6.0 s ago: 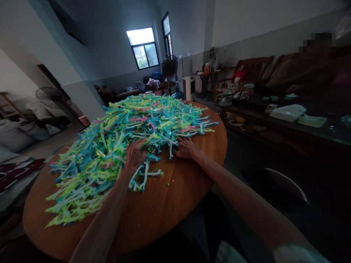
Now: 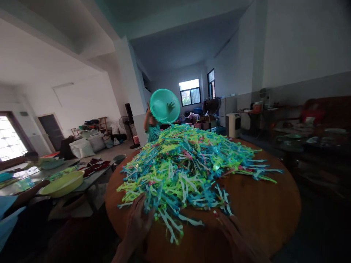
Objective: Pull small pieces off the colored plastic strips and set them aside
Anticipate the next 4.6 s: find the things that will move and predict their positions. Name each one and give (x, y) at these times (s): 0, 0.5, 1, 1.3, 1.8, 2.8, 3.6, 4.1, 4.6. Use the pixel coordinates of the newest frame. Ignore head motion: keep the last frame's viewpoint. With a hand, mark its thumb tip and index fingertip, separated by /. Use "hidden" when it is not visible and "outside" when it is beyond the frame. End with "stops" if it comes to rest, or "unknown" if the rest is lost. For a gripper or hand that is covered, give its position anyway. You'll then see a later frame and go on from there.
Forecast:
blue and white plastic strip: (191, 221) (191, 221) (191, 221) (198, 221) (200, 205) (207, 205) (205, 206) (205, 208) (205, 209)
small pink and white plastic pieces: hidden hidden hidden (237, 199) (234, 213) (228, 215) (220, 218) (217, 216) (219, 218)

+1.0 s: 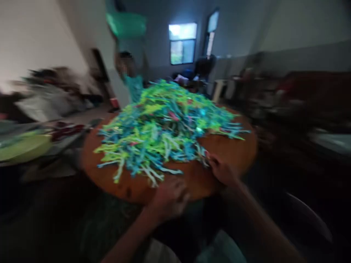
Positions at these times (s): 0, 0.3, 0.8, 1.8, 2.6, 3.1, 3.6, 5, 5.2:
blue and white plastic strip: (171, 172) (181, 174) (182, 163) (189, 162) (189, 163) (189, 164) (189, 166) (192, 169) (195, 170)
small pink and white plastic pieces: hidden (219, 157) (214, 167) (209, 169) (203, 171) (201, 170) (202, 172) (205, 173) (208, 175)
left hand: (188, 196)/(189, 190) (187, 175)/(190, 172) (189, 164)/(188, 166) (200, 157)/(193, 154) (194, 157)/(190, 153) (194, 158)/(190, 154) (194, 159)/(191, 155) (194, 165)/(193, 169) (194, 175)/(199, 167)
right hand: (210, 156)/(211, 156) (220, 164)/(218, 159) (219, 174)/(214, 170) (212, 173)/(208, 174) (206, 179)/(203, 173) (204, 179)/(201, 171) (207, 182)/(203, 172) (209, 179)/(204, 172) (210, 181)/(205, 175)

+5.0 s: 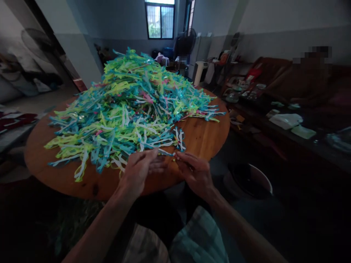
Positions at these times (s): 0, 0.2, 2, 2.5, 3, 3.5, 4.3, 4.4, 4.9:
blue and white plastic strip: (163, 153) (166, 154) (51, 221) hidden hidden hidden hidden hidden hidden
blue and white plastic strip: hidden hidden (149, 161) (155, 157) (164, 157) (160, 167) (172, 179) (174, 179) (182, 179)
small pink and white plastic pieces: hidden hidden hidden hidden hidden hidden (191, 168) (191, 171) (190, 177)
left hand: (161, 149)/(162, 153) (161, 160)/(168, 150) unknown
right hand: (178, 161)/(173, 155) (178, 163)/(174, 158) (177, 148)/(175, 146) (177, 157)/(175, 157) (179, 161)/(177, 161) (184, 165)/(179, 165) (196, 167)/(190, 169) (196, 170)/(190, 171) (194, 175)/(188, 179)

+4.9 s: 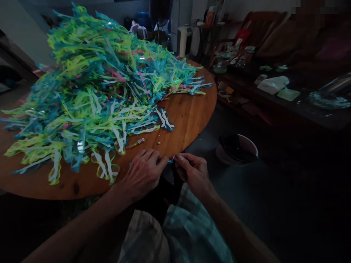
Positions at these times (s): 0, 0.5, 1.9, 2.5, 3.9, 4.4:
green and white plastic strip: (109, 165) (109, 165) (109, 165) (116, 169) (130, 158) (145, 159)
small white plastic piece: hidden hidden hidden (144, 152) (153, 148) (152, 151)
right hand: (178, 155)/(174, 161) (176, 158)/(172, 162) (134, 146)/(139, 148) (146, 156)/(144, 153) (154, 155)/(150, 151) (155, 159)/(149, 153)

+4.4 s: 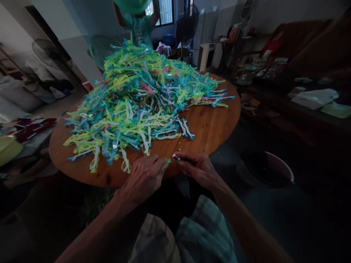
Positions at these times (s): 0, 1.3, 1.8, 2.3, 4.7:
green and white plastic strip: hidden hidden (167, 137) (162, 147) hidden
small white plastic piece: (175, 156) (175, 166) hidden hidden hidden
left hand: (165, 164)/(166, 166) (156, 168)/(162, 173) unknown
right hand: (178, 162)/(172, 157) (176, 169)/(166, 166) (177, 144)/(172, 142) (179, 153)/(172, 150) (169, 146)/(167, 149)

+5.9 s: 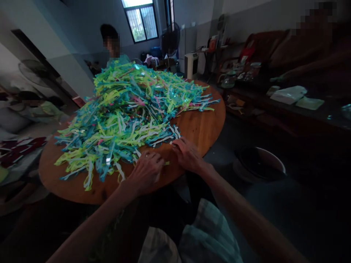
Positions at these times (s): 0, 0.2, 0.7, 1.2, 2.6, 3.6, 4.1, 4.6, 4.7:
green and white plastic strip: (165, 163) (168, 155) (171, 157) (169, 160) hidden hidden hidden hidden hidden
small white plastic piece: (172, 143) (174, 150) (174, 155) (172, 157) hidden hidden hidden hidden hidden
left hand: (158, 164)/(162, 165) (163, 159)/(168, 159) (167, 161)/(166, 166) (166, 164)/(164, 171) (141, 179)/(144, 168) (132, 176)/(134, 166) unknown
right hand: (175, 148)/(171, 146) (176, 153)/(171, 153) (178, 159)/(172, 155) (175, 160)/(169, 158) (145, 189)/(141, 187) (166, 131)/(163, 126) unknown

